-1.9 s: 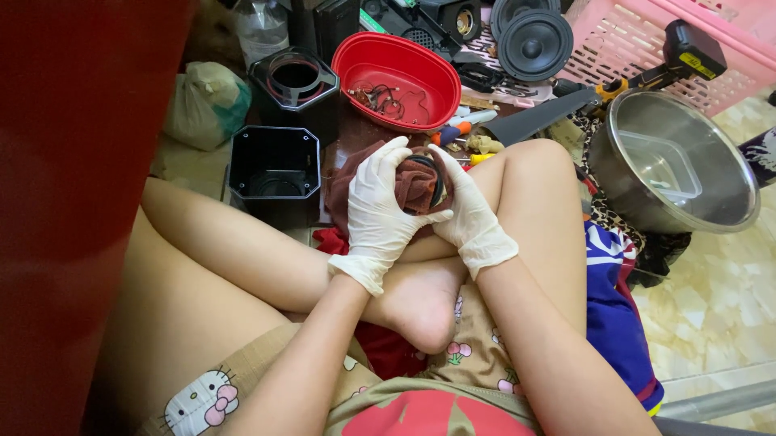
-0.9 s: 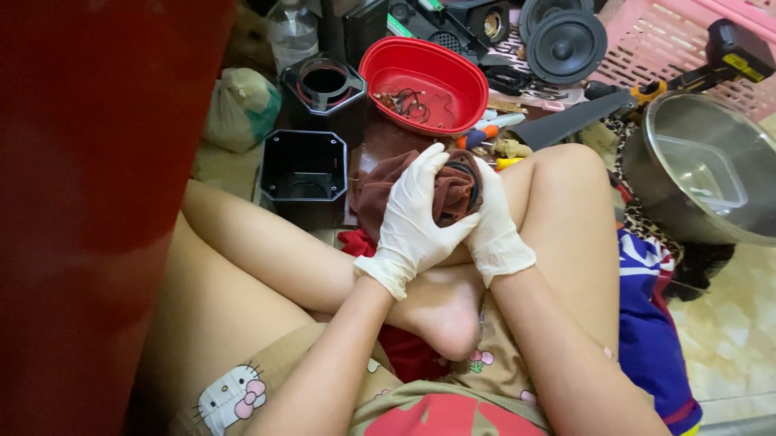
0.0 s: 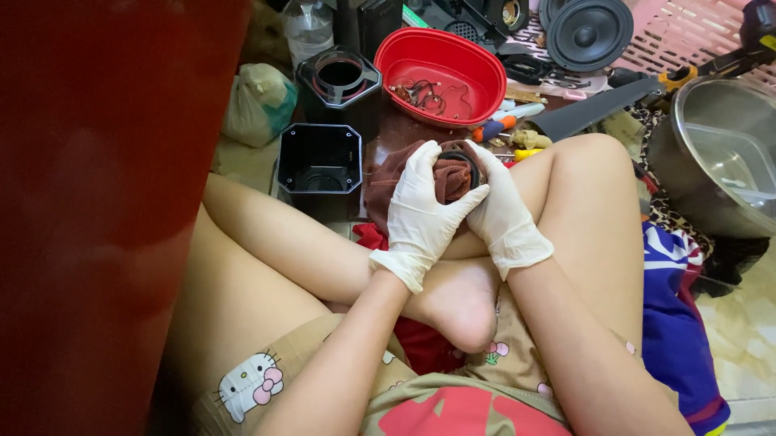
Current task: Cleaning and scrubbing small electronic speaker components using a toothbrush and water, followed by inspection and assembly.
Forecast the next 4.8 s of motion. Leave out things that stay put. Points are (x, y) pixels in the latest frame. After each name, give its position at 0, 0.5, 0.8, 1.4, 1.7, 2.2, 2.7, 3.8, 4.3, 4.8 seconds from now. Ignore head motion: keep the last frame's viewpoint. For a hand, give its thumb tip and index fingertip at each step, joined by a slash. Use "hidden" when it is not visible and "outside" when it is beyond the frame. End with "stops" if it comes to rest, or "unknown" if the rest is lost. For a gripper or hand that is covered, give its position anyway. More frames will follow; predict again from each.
small speaker driver with orange cone: (457, 173) (463, 172) (463, 172) (463, 170) (455, 169) (451, 177) (476, 157) (447, 164) (447, 168) (435, 178)
brown cloth: (420, 182) (419, 179) (420, 179) (420, 177) (438, 176) (437, 186) (439, 162) (433, 196) (437, 194) (447, 154)
left hand: (489, 194)/(440, 146) (495, 201)/(447, 144) (495, 202)/(446, 146) (495, 200)/(447, 143) (487, 192)/(436, 142) (478, 204)/(442, 149) (458, 181)/(435, 135) (439, 165)/(409, 147) (480, 195)/(423, 129) (477, 201)/(429, 134)
right hand: (479, 131)/(453, 141) (472, 145)/(460, 147) (473, 146)/(459, 147) (473, 144)/(457, 148) (472, 126)/(442, 135) (467, 151)/(438, 163) (508, 140)/(475, 137) (485, 129)/(460, 144) (480, 122)/(461, 139) (470, 135)/(444, 141)

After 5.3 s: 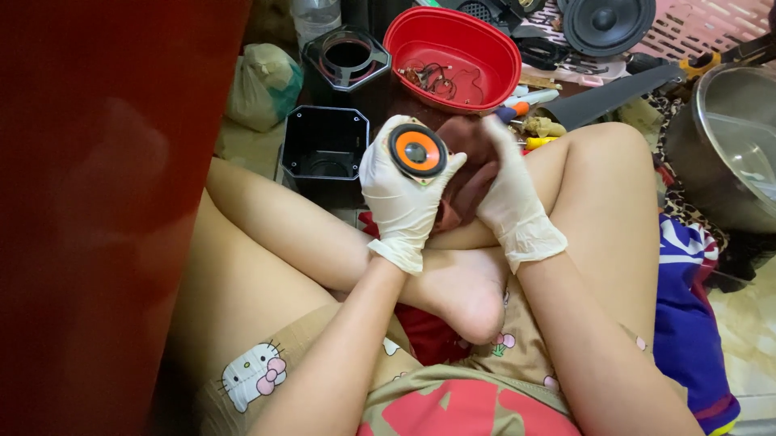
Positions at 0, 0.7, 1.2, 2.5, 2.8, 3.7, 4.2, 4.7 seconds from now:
small speaker driver with orange cone: (416, 151) (421, 150) (428, 158) stops
brown cloth: (468, 163) (447, 163) (453, 164) stops
left hand: (477, 180)/(434, 126) (456, 168)/(434, 135) (447, 160)/(431, 134) (446, 169)/(432, 140) stops
right hand: (501, 125)/(465, 130) (429, 161)/(438, 136) (439, 160)/(443, 138) (431, 172)/(439, 136) (432, 169)/(441, 134) (439, 158)/(445, 135) (444, 164)/(442, 138) (439, 168)/(445, 145)

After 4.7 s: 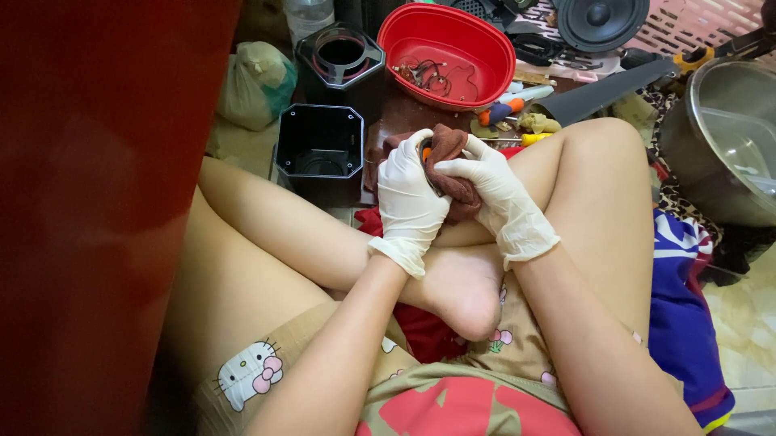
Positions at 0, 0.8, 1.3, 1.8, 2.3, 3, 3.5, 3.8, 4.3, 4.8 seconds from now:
small speaker driver with orange cone: (428, 160) (425, 158) (436, 164) (429, 164) (427, 160) (436, 163) (444, 163) (454, 166) (505, 134) hidden
brown cloth: (452, 167) (449, 168) (456, 171) (448, 158) (452, 160) (454, 140) (468, 169) (470, 163) (473, 151) (454, 141)
left hand: (444, 173)/(434, 138) (443, 176)/(434, 138) (451, 182)/(443, 137) (449, 174)/(435, 143) (446, 172)/(432, 140) (448, 172)/(437, 135) (478, 177)/(447, 127) (498, 186)/(456, 121) (495, 174)/(449, 108) (447, 145)/(443, 130)
right hand: (438, 167)/(444, 144) (430, 163)/(438, 137) (447, 140)/(456, 135) (457, 131)/(453, 132) (467, 119)/(452, 141) (441, 159)/(450, 132) (469, 132)/(463, 137) (517, 113)/(463, 115) (549, 104)/(515, 101) (499, 120)/(458, 117)

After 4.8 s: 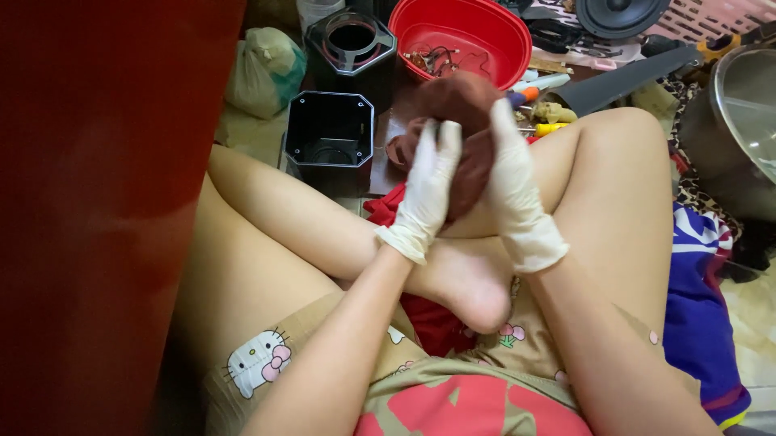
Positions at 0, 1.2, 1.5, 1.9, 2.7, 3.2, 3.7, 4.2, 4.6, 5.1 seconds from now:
small speaker driver with orange cone: hidden hidden hidden hidden hidden (439, 146) (430, 143) (442, 126) (518, 74) (532, 76)
brown cloth: (461, 133) (430, 163) (435, 169) (434, 167) (441, 141) (448, 127) (469, 148) (482, 140) (471, 144) (469, 150)
left hand: (453, 137)/(451, 122) (397, 138)/(423, 131) (421, 133)/(440, 145) (418, 124)/(431, 119) (479, 147)/(464, 148) (426, 140)/(427, 133) (411, 138)/(413, 133) (418, 123)/(419, 130) (452, 125)/(435, 112) (483, 150)/(470, 103)
right hand: (508, 111)/(465, 108) (407, 152)/(413, 145) (425, 134)/(427, 142) (421, 134)/(428, 134) (464, 105)/(465, 110) (501, 64)/(489, 73) (501, 86)/(519, 89) (449, 155)/(452, 93) (541, 72)/(516, 61) (575, 72)/(529, 74)

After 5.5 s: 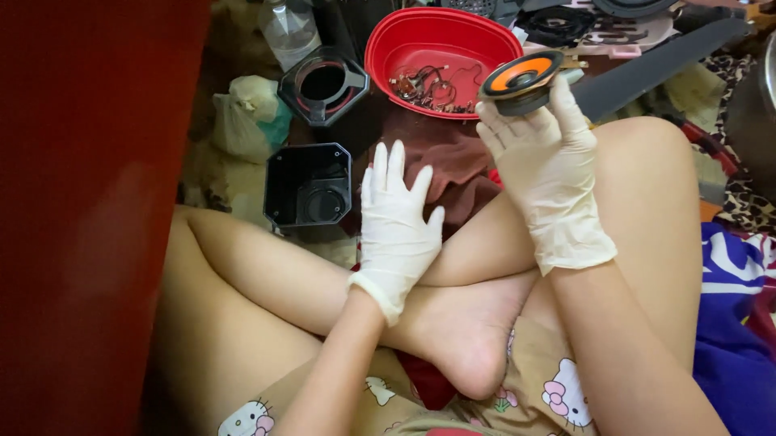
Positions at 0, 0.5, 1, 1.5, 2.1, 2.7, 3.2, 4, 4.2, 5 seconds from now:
small speaker driver with orange cone: (521, 81) (445, 121) (415, 151) (425, 83) (388, 107) (526, 107) (426, 175) (400, 208) stops
brown cloth: (443, 170) (343, 183) stops
open black speaker housing: (308, 185) (308, 185) (310, 173) (362, 183) (346, 173) (423, 183) (407, 188) (411, 194) stops
left hand: (437, 211)/(427, 167) (318, 239)/(272, 132) (334, 234)/(270, 128) (390, 225)/(301, 125) (368, 231)/(275, 120) (444, 229)/(389, 127) (444, 244)/(342, 138) (443, 249)/(367, 143) stops
right hand: (560, 89)/(513, 84) (482, 121)/(443, 119) (429, 133)/(410, 156) (460, 77)/(421, 81) (400, 93)/(369, 110) (566, 75)/(517, 83) (428, 194)/(439, 162) (396, 220)/(415, 199) (397, 222)/(417, 203) (409, 227)/(425, 212)

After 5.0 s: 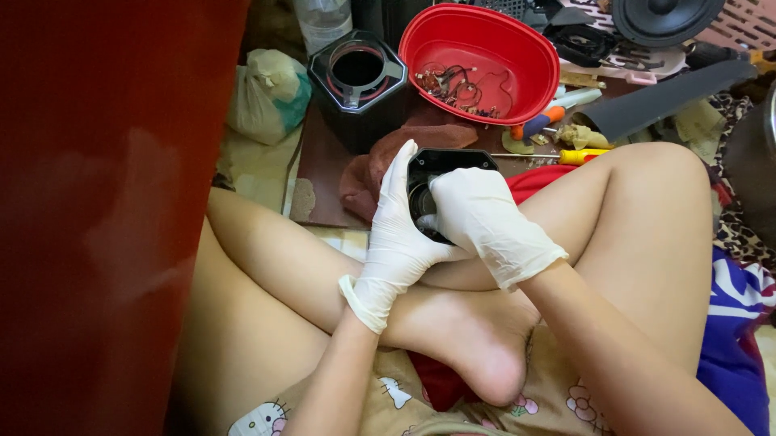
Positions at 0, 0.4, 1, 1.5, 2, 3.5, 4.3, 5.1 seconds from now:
right hand: (435, 227)/(451, 212) (436, 225)/(452, 211) (435, 220)/(449, 209) (442, 220)/(454, 209) (444, 214)/(454, 205) (490, 175)/(487, 169) (542, 163)/(531, 165) (458, 179)/(456, 174)

